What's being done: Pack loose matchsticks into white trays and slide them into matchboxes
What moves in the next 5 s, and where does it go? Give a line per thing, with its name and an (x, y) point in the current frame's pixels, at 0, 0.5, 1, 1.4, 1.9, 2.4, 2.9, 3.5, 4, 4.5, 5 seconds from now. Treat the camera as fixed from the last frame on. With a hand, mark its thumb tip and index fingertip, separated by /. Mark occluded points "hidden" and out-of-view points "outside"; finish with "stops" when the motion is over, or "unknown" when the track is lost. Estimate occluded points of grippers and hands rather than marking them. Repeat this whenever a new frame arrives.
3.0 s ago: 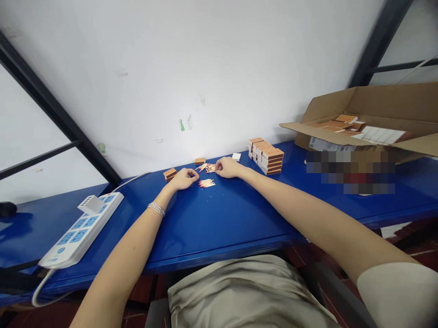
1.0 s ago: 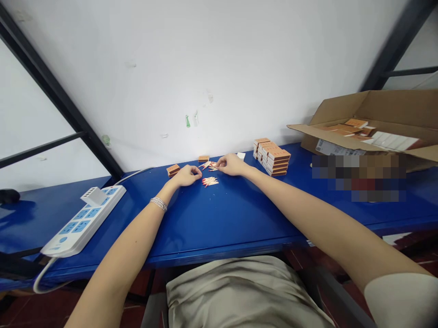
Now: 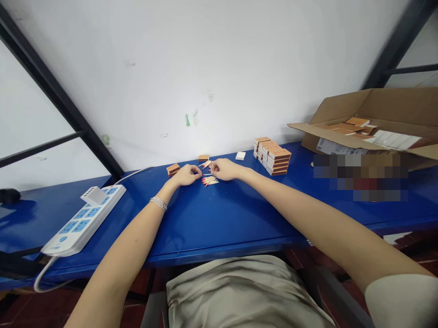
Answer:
right hand: (215, 172)/(213, 175) (213, 170)/(211, 171) (211, 172)/(210, 175) (221, 167)/(220, 167) stops

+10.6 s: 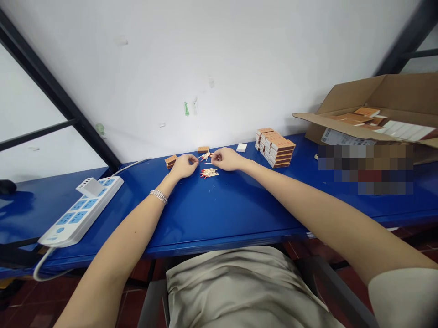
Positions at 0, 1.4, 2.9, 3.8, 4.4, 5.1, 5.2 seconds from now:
left hand: (198, 164)/(199, 163) (208, 167)/(208, 169) (208, 165)/(208, 170) (198, 169)/(207, 169) stops
right hand: (215, 163)/(213, 165) (223, 157)/(220, 159) (230, 156)/(228, 158) (224, 159)/(221, 159) (218, 155)/(216, 154) (229, 153)/(226, 152) (229, 155)/(228, 154)

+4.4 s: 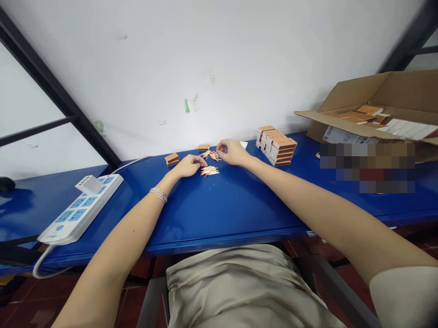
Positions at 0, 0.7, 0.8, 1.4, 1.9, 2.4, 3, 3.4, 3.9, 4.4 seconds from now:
red-tipped matchstick: hidden (223, 153) (223, 153) (225, 154) (224, 151) (210, 166) hidden hidden hidden hidden
right hand: (218, 153)/(216, 152) (229, 151)/(226, 150) (229, 153)/(228, 152) (230, 156)/(230, 155) (230, 153)/(228, 154) (214, 167)/(210, 166) (212, 164)/(209, 163) (223, 158)/(221, 158) (222, 158)/(220, 160) (224, 160)/(223, 162)

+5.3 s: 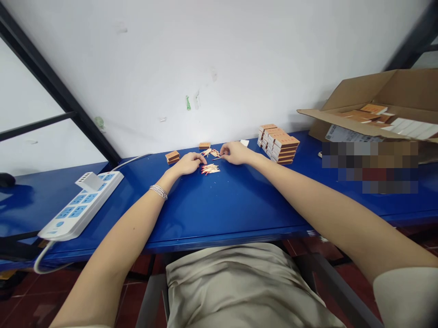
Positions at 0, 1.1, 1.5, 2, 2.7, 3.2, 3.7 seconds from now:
white matchbox tray: (245, 143) (235, 144) (232, 144) (208, 144) (203, 146) (205, 149) (227, 167)
left hand: (198, 162)/(206, 165) (211, 175)/(210, 165) (210, 174)/(209, 166) (209, 157)/(202, 145) (203, 150)/(201, 149) (204, 155)/(202, 153) (208, 171)/(207, 154)
right hand: (222, 157)/(219, 157) (234, 148)/(234, 143) (230, 147)/(233, 148) (214, 149)/(214, 149) (209, 152)/(207, 152) (210, 155)/(210, 155) (232, 169)/(233, 168)

